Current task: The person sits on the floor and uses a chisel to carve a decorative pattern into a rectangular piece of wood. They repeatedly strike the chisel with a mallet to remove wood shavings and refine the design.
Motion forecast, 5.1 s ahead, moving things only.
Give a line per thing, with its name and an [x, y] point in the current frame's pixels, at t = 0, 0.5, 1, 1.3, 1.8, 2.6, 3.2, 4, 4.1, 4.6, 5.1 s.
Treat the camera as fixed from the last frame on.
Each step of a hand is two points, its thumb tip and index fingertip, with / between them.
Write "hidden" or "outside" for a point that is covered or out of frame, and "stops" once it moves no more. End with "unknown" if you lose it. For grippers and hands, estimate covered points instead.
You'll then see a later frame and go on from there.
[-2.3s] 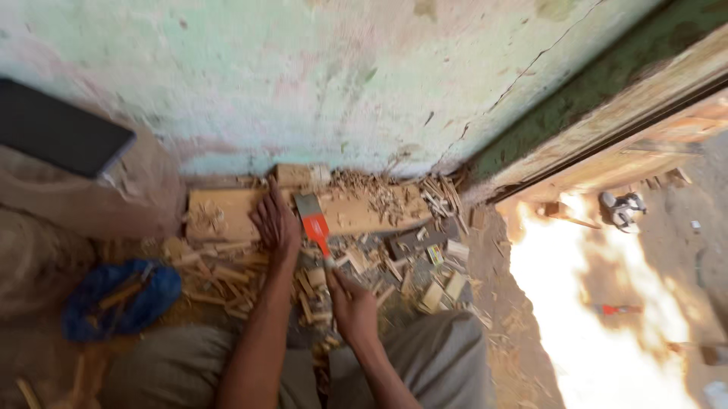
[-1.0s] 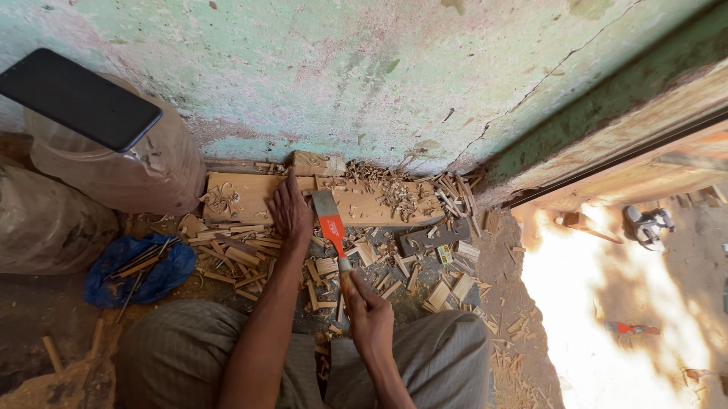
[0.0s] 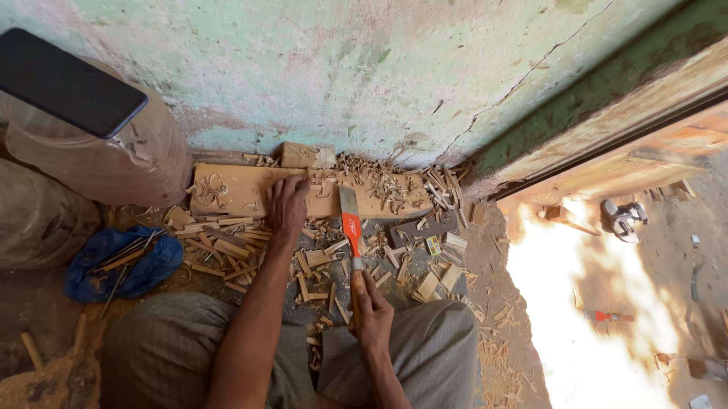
wide chisel with red blade and wooden handle: [353, 234] [326, 210] [324, 227] [325, 208] [353, 229] [350, 249] [364, 229] stops
small wooden strip workpiece: [307, 176] [304, 187] [313, 185] [317, 184] [328, 182] hidden hidden hidden hidden hidden hidden
left hand: [301, 189]/[309, 178] [310, 193]/[287, 159] [297, 194]/[282, 160] [308, 196]/[286, 159] [322, 157]/[329, 168] [370, 228]/[364, 218] [305, 251]/[296, 240] [198, 177]/[207, 176] [204, 181]/[214, 180] [220, 186]/[233, 189] [239, 187]/[247, 192]
right hand: [358, 287]/[363, 271] [342, 268]/[345, 253] [341, 279]/[342, 264] [349, 257]/[351, 240] [347, 286]/[356, 269] [326, 290]/[346, 266] [366, 280]/[377, 266] [272, 347]/[265, 344] [277, 348]/[269, 349] [311, 343]/[300, 343] [339, 331]/[336, 321]

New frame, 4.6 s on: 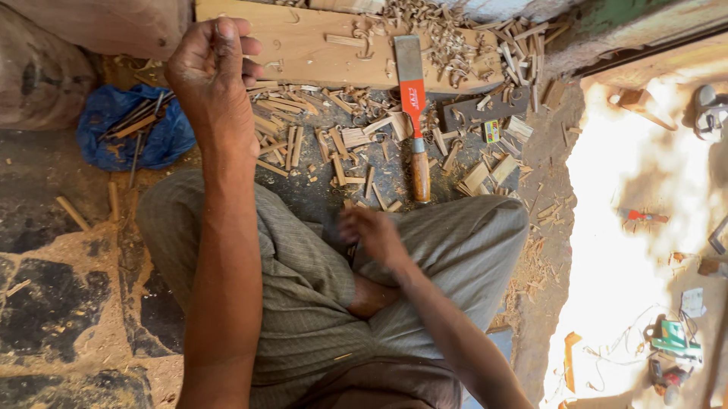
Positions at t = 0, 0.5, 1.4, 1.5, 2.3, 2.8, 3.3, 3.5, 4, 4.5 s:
small wooden strip workpiece: hidden hidden hidden hidden [405, 184] [397, 175] [400, 168] [408, 164] [337, 27] [326, 23]
left hand: [228, 24]/[246, 30] [254, 28]/[266, 37] [279, 31]/[293, 33] [280, 32]/[294, 35] [351, 86]/[354, 90] [392, 159]/[399, 158] [399, 167]/[410, 154] [397, 170]/[411, 161] [341, 31]/[335, 18] [325, 41]/[331, 37]
right hand: [343, 222]/[331, 220] [372, 213]/[369, 203] [375, 229]/[367, 227] [392, 220]/[378, 211] [405, 186]/[396, 182] [409, 175]/[392, 173] [414, 169]/[410, 172] [416, 166]/[410, 173] [414, 160]/[406, 168] [413, 168]/[406, 176]

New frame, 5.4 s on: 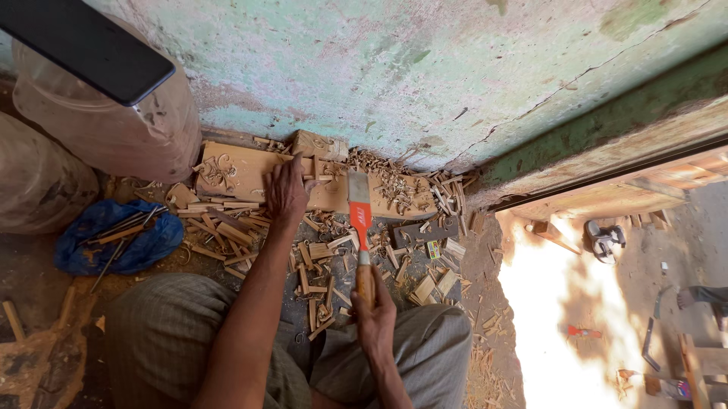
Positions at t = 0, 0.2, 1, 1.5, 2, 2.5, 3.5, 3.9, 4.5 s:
wide chisel with red blade and wooden handle: [361, 223] [330, 208] [326, 202] [330, 226] [333, 208] [359, 221] [362, 226] [336, 204] [332, 207]
small wooden strip workpiece: [315, 168] [309, 175] [308, 181] [315, 169] [313, 168] [310, 168] [315, 165] [311, 183] hidden
left hand: [318, 183]/[298, 149] [312, 180]/[291, 143] [301, 178]/[289, 144] [294, 177]/[287, 146] [302, 178]/[283, 141] [312, 178]/[305, 158] [297, 186]/[316, 171] [315, 183]/[284, 141] [306, 190]/[286, 148]
right hand: [356, 291]/[373, 264] [337, 274]/[347, 254] [333, 256]/[337, 243] [341, 284]/[344, 268] [335, 248]/[338, 238] [355, 274]/[360, 257] [347, 291]/[364, 266] [341, 266]/[348, 252] [337, 266]/[342, 252]

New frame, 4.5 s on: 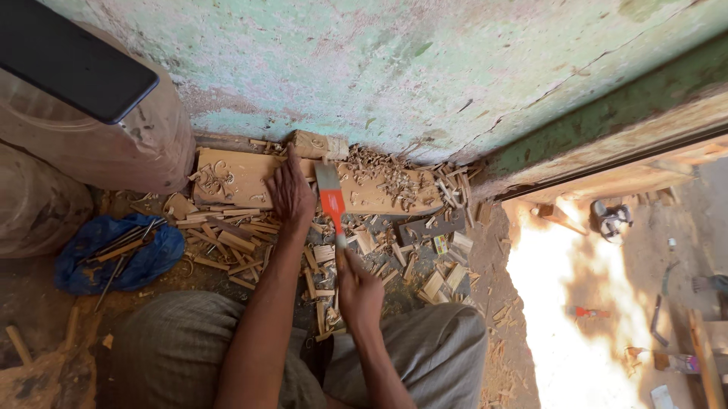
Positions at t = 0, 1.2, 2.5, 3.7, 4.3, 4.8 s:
wide chisel with red blade and wooden handle: [334, 209] [329, 211] [326, 211] [363, 228] [364, 228] [328, 204]
small wooden strip workpiece: hidden [309, 160] hidden [309, 162] [305, 167] [298, 181]
left hand: [306, 188]/[284, 147] [304, 181]/[280, 147] [289, 172]/[281, 143] [309, 181]/[305, 165] [309, 184]/[303, 168] [302, 181]/[281, 147]
right hand: [342, 267]/[346, 252] [342, 273]/[346, 256] [338, 266]/[340, 252] [352, 291]/[371, 263] [356, 293]/[373, 270] [344, 269]/[345, 252]

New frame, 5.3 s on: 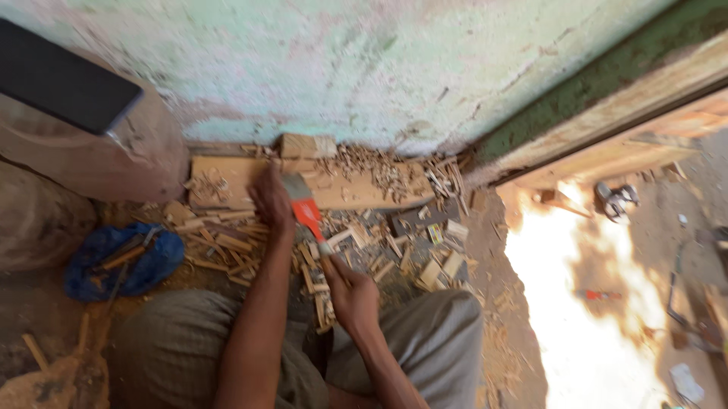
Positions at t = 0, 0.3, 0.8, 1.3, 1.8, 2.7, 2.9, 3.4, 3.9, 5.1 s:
wide chisel with red blade and wooden handle: [308, 217] [324, 212] [351, 227] [348, 226] [349, 225] [350, 225] [350, 225] [352, 226] [326, 218] [325, 212]
small wooden strip workpiece: [290, 171] [288, 164] [286, 164] [292, 160] [299, 166] [293, 165] [296, 165] [298, 167] [304, 169] [305, 167]
left hand: [279, 173]/[274, 159] [282, 176]/[251, 153] [275, 171]/[273, 160] [283, 170]/[282, 164] [290, 178]/[294, 164] [293, 177]/[293, 172] [292, 180]/[296, 171] [293, 185]/[302, 175] [303, 183]/[279, 152] [296, 183]/[275, 152]
right hand: [330, 265]/[336, 253] [344, 268]/[351, 252] [364, 284]/[367, 270] [360, 284]/[363, 272] [360, 282]/[364, 269] [360, 281]/[364, 268] [360, 281]/[363, 268] [359, 288]/[368, 270] [342, 282]/[348, 264] [340, 266]/[347, 248]

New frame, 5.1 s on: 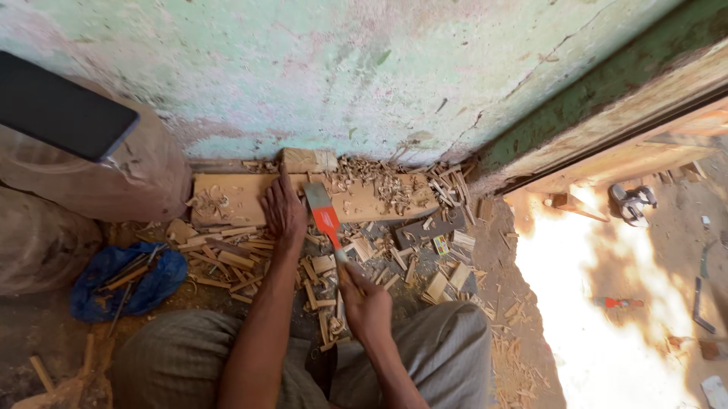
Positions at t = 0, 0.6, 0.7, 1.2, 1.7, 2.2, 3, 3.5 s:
wide chisel with red blade and wooden handle: [328, 225] [324, 225] [320, 220] [355, 235] [325, 229] [320, 216] [349, 234] [330, 273]
small wooden strip workpiece: [308, 178] [306, 178] [306, 178] [305, 178] [302, 179] [306, 178] [322, 198] [421, 170]
left hand: [300, 195]/[278, 165] [287, 196]/[278, 164] [289, 192]/[280, 163] [309, 197]/[304, 182] [296, 194]/[301, 177] [305, 196]/[309, 191] [320, 178]/[327, 185] [425, 182]/[410, 169]
right hand: [344, 280]/[350, 261] [328, 265]/[334, 246] [332, 273]/[337, 257] [356, 297]/[368, 276] [341, 291]/[346, 273] [339, 278]/[339, 265] [331, 291]/[350, 275] [331, 292]/[335, 288]

